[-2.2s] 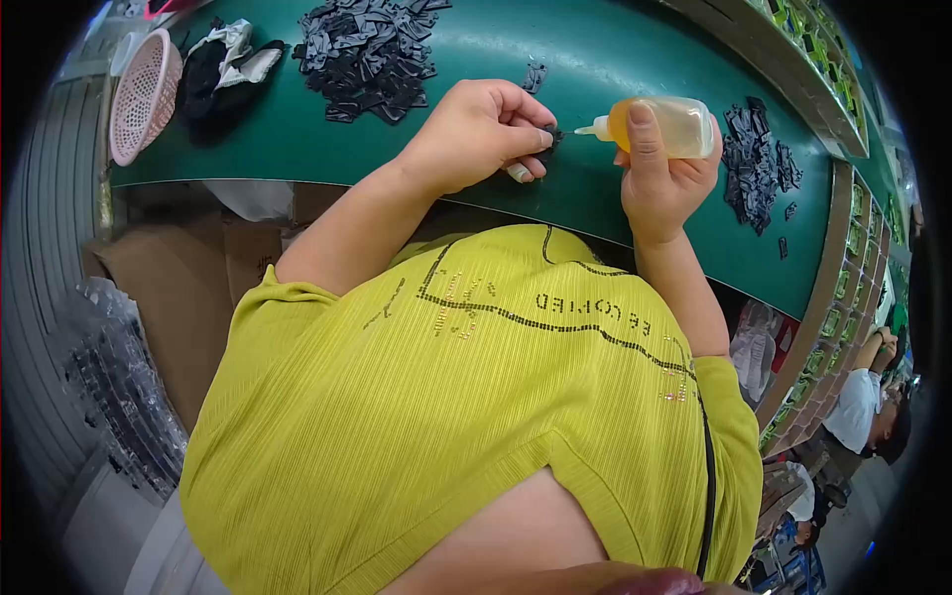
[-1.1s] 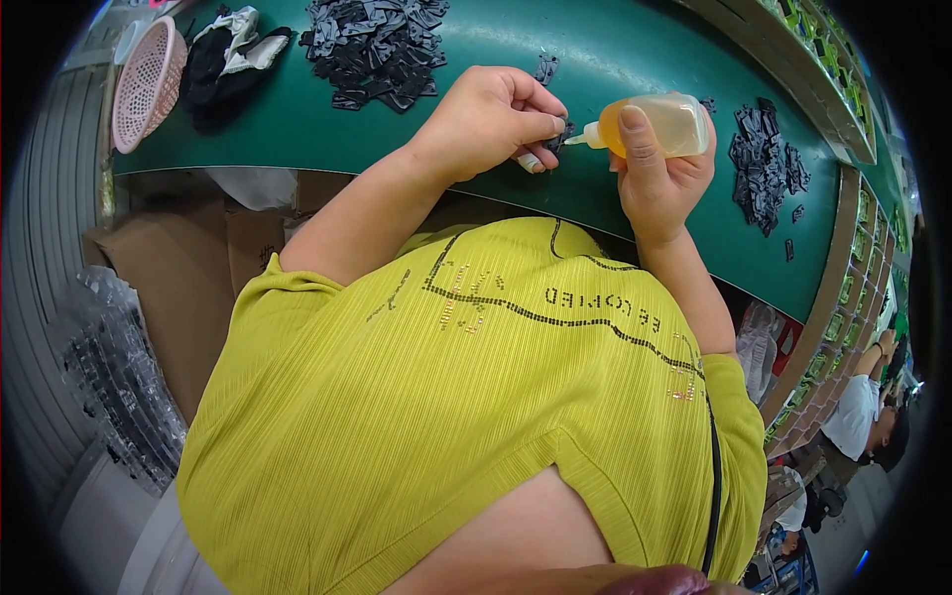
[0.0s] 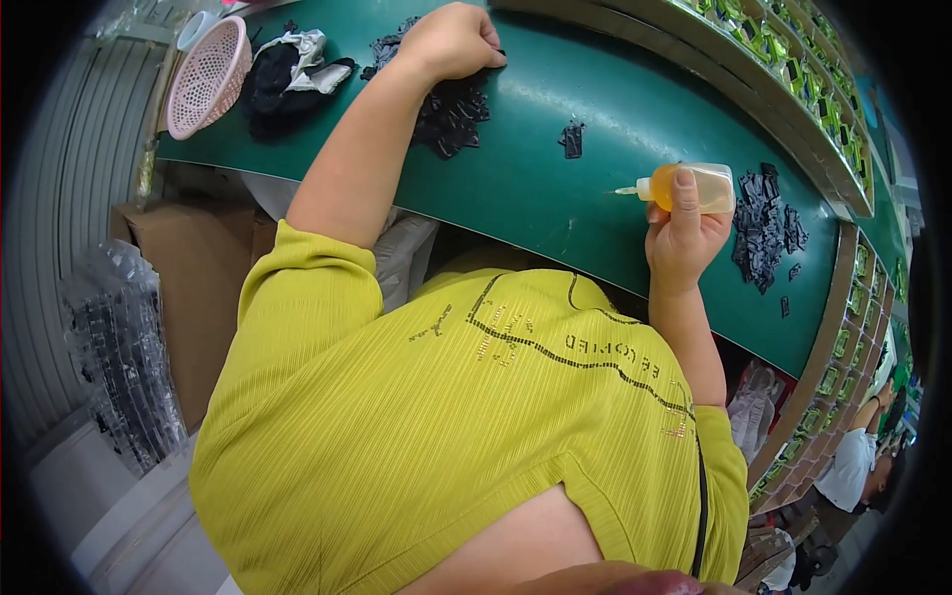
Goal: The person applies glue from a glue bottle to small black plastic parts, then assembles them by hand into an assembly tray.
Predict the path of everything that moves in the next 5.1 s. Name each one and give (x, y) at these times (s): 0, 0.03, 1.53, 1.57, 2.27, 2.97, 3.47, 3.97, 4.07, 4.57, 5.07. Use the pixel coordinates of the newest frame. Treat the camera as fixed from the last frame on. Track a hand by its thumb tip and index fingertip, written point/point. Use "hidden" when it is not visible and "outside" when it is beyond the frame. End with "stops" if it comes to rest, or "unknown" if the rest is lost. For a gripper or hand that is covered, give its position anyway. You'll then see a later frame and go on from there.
glue squeeze bottle: (689, 189) (690, 190) (692, 191) (692, 191) (664, 194) (698, 192) (691, 188) (690, 189) (693, 190) (691, 187) (700, 191)
small black plastic part: (498, 55) (500, 55) (585, 190) (586, 190) (586, 192) (570, 115) (559, 108) (548, 102) (558, 129) stops
small black plastic part: hidden hidden hidden hidden hidden hidden hidden hidden hidden (483, 39) (586, 185)
left hand: (494, 58)/(485, 44) (493, 58)/(483, 44) (584, 187)/(586, 178) (584, 187)/(586, 177) (587, 187)/(588, 176) (569, 124)/(558, 103) (527, 85)/(524, 80) (529, 102)/(524, 93) (519, 87)/(512, 78) (489, 56)/(471, 55) (586, 202)/(575, 191)
right hand: (685, 174)/(684, 174) (685, 174)/(684, 174) (679, 175)/(680, 175) (681, 177)/(682, 175) (645, 183)/(657, 177) (698, 177)/(698, 178) (689, 172)/(689, 174) (690, 174)/(688, 176) (689, 174)/(689, 175) (691, 171)/(689, 173) (704, 178)/(697, 175)

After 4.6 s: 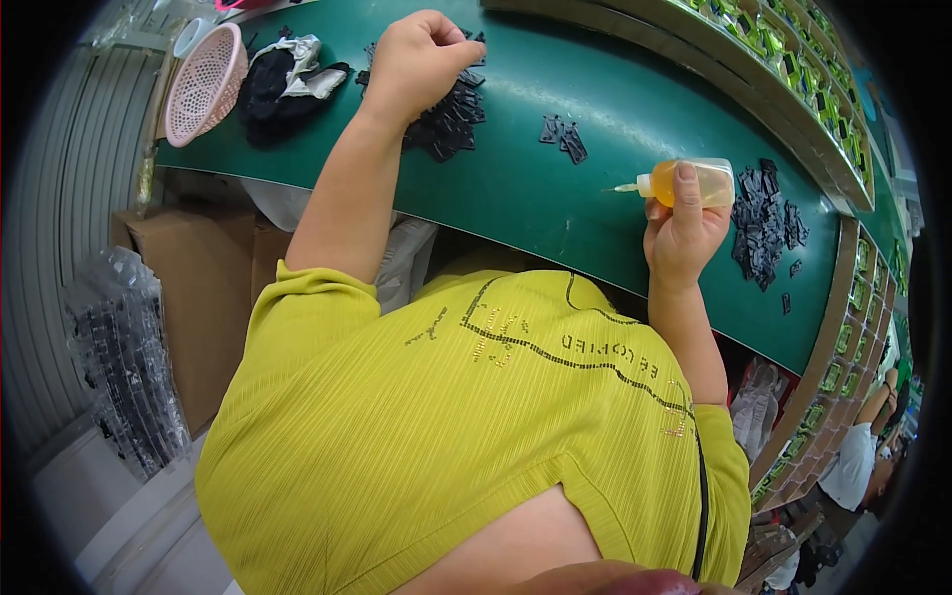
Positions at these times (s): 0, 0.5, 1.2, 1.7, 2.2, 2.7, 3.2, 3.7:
glue squeeze bottle: (689, 183) (697, 187) (676, 190) (683, 190) (663, 196) (693, 186) stops
small black plastic part: (476, 40) (583, 184) (584, 195) (582, 197) (581, 200) (580, 196) (580, 135) (580, 135)
left hand: (482, 57)/(465, 56) (583, 201)/(572, 190) (584, 200)/(583, 186) (583, 192)/(582, 183) (585, 190)/(583, 183) (583, 187)/(582, 180) (501, 65)/(490, 46) (527, 97)/(521, 85)
right hand: (688, 167)/(686, 170) (702, 174)/(694, 171) (658, 176)/(666, 175) (673, 178)/(673, 175) (644, 186)/(655, 179) (683, 174)/(686, 172) (690, 175)/(692, 176) (696, 175)/(691, 174)

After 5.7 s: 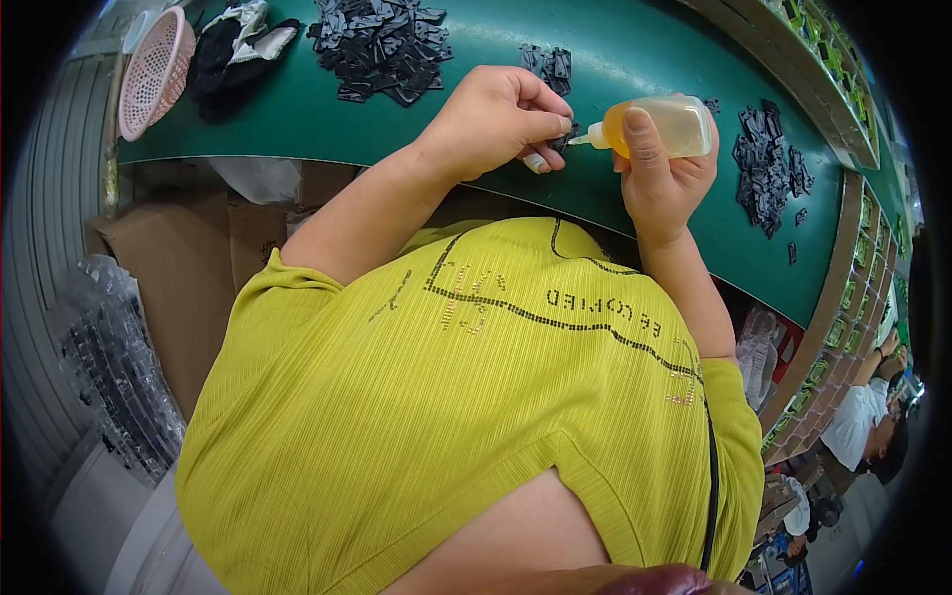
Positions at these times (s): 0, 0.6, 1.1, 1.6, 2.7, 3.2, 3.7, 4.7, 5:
glue squeeze bottle: (654, 128) (694, 125) (690, 124) (691, 122) (671, 123) (656, 131) (654, 128) (683, 121) (684, 123)
small black plastic part: (564, 135) (574, 66) (574, 66) (574, 66) hidden hidden hidden hidden hidden
small black plastic part: hidden hidden outside (558, 134) (566, 138) (564, 138) hidden hidden hidden
left hand: (568, 123)/(567, 118) (514, 49)/(511, 20) outside (559, 117)/(560, 112) (561, 134)/(568, 124) (565, 129)/(566, 119) unknown
right hand: (633, 118)/(645, 108) (694, 112)/(687, 110) (685, 108)/(683, 109) (682, 106)/(681, 107) (648, 109)/(662, 106) (638, 118)/(647, 115) (634, 115)/(645, 110) (676, 104)/(680, 107) (675, 107)/(680, 108)

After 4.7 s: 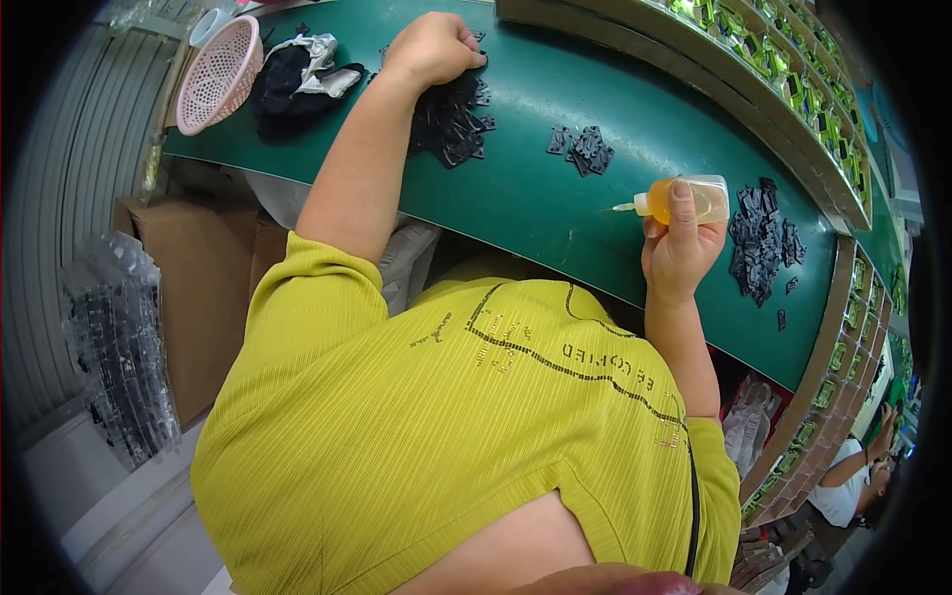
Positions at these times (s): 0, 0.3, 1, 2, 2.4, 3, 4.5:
glue squeeze bottle: (684, 201) (685, 203) (676, 201) (659, 206) (655, 207) (696, 200) (686, 204)
small black plastic part: hidden (458, 37) (578, 209) (578, 209) (578, 209) (588, 153) hidden
left hand: (478, 61)/(464, 50) (464, 40)/(455, 32) (578, 203)/(582, 195) (583, 200)/(583, 193) (584, 201)/(584, 195) (589, 164)/(591, 147) (580, 197)/(586, 189)
right hand: (679, 186)/(683, 188) (678, 188)/(683, 189) (663, 189)/(665, 186) (641, 197)/(650, 189) (635, 197)/(647, 190) (693, 188)/(693, 186) (676, 189)/(674, 190)

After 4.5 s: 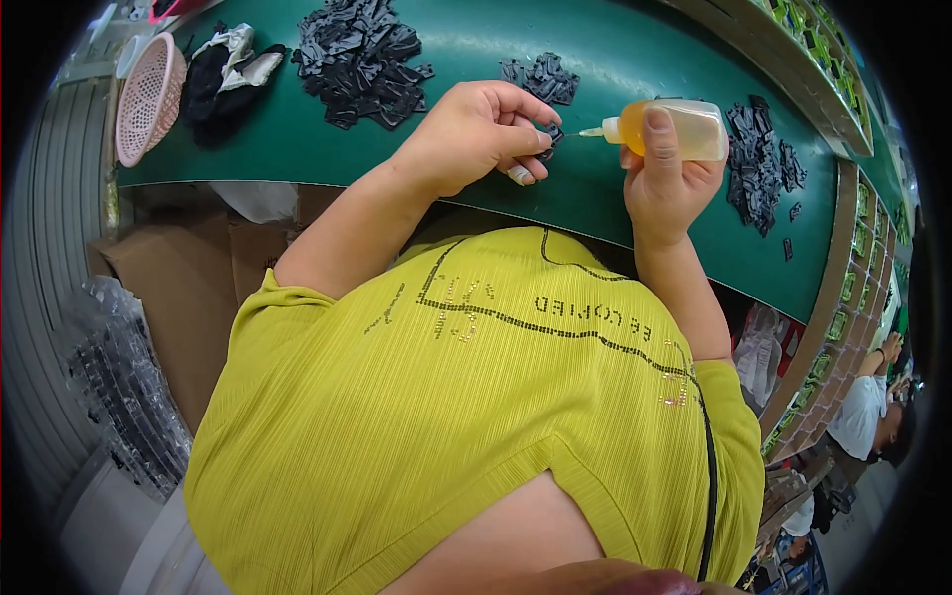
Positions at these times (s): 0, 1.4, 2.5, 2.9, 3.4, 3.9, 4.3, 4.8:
glue squeeze bottle: (669, 129) (643, 136) (686, 125) (678, 121) (672, 121) (673, 121) (682, 117) (671, 117)
small black plastic part: (549, 141) (550, 146) (533, 50) (521, 41) stops
small black plastic part: hidden hidden hidden hidden hidden (483, 61) (541, 139) (564, 142)
left hand: (545, 135)/(551, 125) (556, 135)/(557, 128) (539, 62)/(534, 37) (407, 5)/outside (381, 26)/(348, 20) (473, 50)/(476, 42) (538, 125)/(550, 107) (554, 126)/(571, 108)
right hand: (655, 113)/(654, 115) (622, 123)/(629, 121) (681, 110)/(683, 107) (675, 108)/(675, 106) (667, 105)/(671, 104) (668, 107)/(672, 104) (684, 103)/(677, 102) (676, 105)/(662, 101)

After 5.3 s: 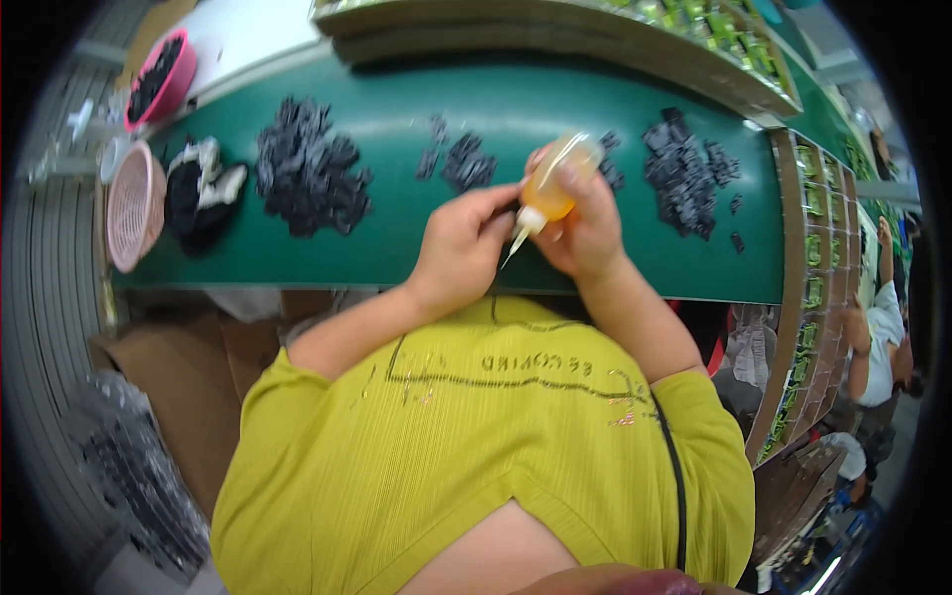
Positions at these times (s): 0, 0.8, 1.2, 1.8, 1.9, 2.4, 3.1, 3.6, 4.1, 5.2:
glue squeeze bottle: (559, 177) (567, 167) (574, 178) (568, 179) (567, 180) (579, 180) (552, 195) (593, 171) (584, 167) (571, 180)
small black plastic part: (515, 208) (470, 222) (484, 209) (484, 213) (484, 213) (485, 216) (480, 191) (477, 173) hidden hidden
left hand: (508, 216)/(519, 189) (466, 216)/(468, 202) (480, 207)/(482, 197) unknown
right hand: (568, 163)/(535, 160) (571, 160)/(562, 146) (554, 179)/(570, 157) (545, 180)/(566, 160) (544, 181)/(563, 160) (560, 178)/(572, 161) (528, 202)/(544, 174) (583, 165)/(588, 152) (577, 160)/(575, 152) (550, 178)/(565, 162)

